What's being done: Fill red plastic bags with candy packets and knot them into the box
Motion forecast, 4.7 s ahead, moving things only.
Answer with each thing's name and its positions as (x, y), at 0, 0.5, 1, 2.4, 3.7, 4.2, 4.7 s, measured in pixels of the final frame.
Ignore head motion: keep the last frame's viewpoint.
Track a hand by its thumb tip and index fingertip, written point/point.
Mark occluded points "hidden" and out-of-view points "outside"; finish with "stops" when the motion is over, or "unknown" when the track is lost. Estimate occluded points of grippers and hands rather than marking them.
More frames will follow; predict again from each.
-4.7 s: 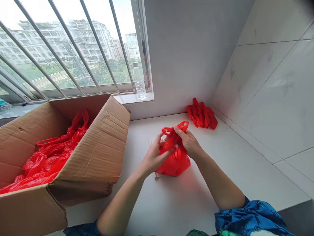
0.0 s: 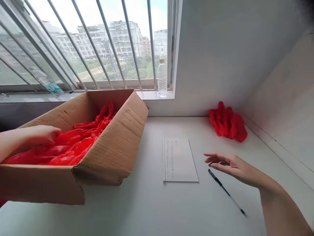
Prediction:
red plastic bag: hidden hidden (225, 124) (181, 165) (177, 163) stops
right hand: (214, 165)/(205, 156) (223, 138)/(219, 137) (213, 124)/(214, 123) (195, 174)/(187, 161) (187, 162)/(181, 151) (176, 164)/(180, 149) (176, 163)/(179, 150)

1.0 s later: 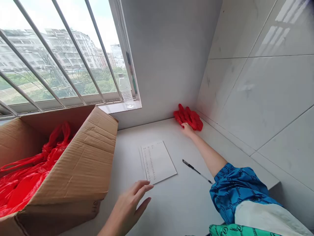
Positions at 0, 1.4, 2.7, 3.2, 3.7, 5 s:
red plastic bag: (186, 122) (161, 168) (156, 167) (157, 167) (157, 167) (152, 181)
left hand: (148, 195)/(154, 188) (152, 175)/(156, 163) (147, 169)/(150, 160) (155, 169)/(152, 156) (155, 169)/(153, 157) (148, 168)/(148, 163)
right hand: (178, 124)/(179, 123) (174, 171)/(165, 162) (164, 163)/(158, 155) (156, 169)/(157, 154) (156, 169)/(157, 155) (157, 171)/(155, 165)

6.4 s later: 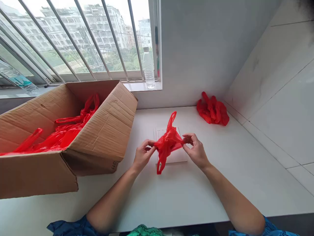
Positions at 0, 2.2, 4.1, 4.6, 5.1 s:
red plastic bag: (168, 142) (179, 159) hidden hidden hidden
left hand: (158, 146)/(158, 147) (171, 162)/(172, 149) unknown
right hand: (182, 144)/(182, 138) (181, 144)/(173, 150) (175, 146)/(171, 149) (190, 122)/(188, 120) unknown

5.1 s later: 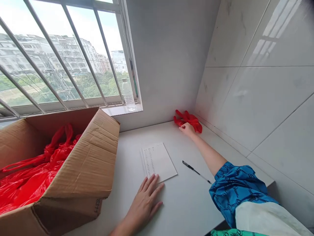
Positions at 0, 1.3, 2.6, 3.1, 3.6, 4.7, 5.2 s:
red plastic bag: hidden (164, 164) (158, 158) (159, 158) (160, 161) (164, 169) (165, 167)
left hand: (158, 201)/(164, 185) (158, 168)/(160, 167) (149, 155)/(150, 148) (140, 150)/(140, 150) (138, 151)/(141, 150) (152, 185)/(152, 171) (155, 172)/(154, 167)

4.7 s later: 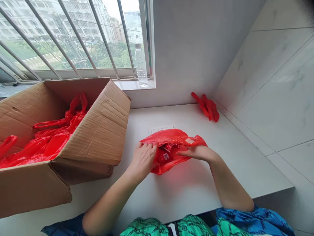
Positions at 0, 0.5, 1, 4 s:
left hand: (157, 162)/(157, 149) (161, 151)/(160, 146) (164, 143)/(164, 139) (164, 143)/(166, 141)
right hand: (178, 151)/(178, 147) (171, 143)/(171, 144) (170, 144)/(173, 148) (172, 144)/(169, 143)

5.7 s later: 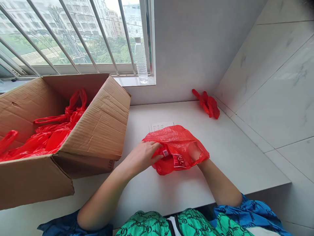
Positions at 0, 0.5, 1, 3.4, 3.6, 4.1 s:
red plastic bag: (175, 149) (176, 149) (178, 149) hidden (168, 136) (168, 134)
dark red candy packet: (164, 152) (169, 148) (168, 143) hidden hidden hidden
left hand: (162, 155)/(161, 152) (166, 149)/(169, 144) (162, 143)/(166, 136) (175, 131)/(164, 100) (176, 128)/(156, 97) (166, 116)/(171, 109)

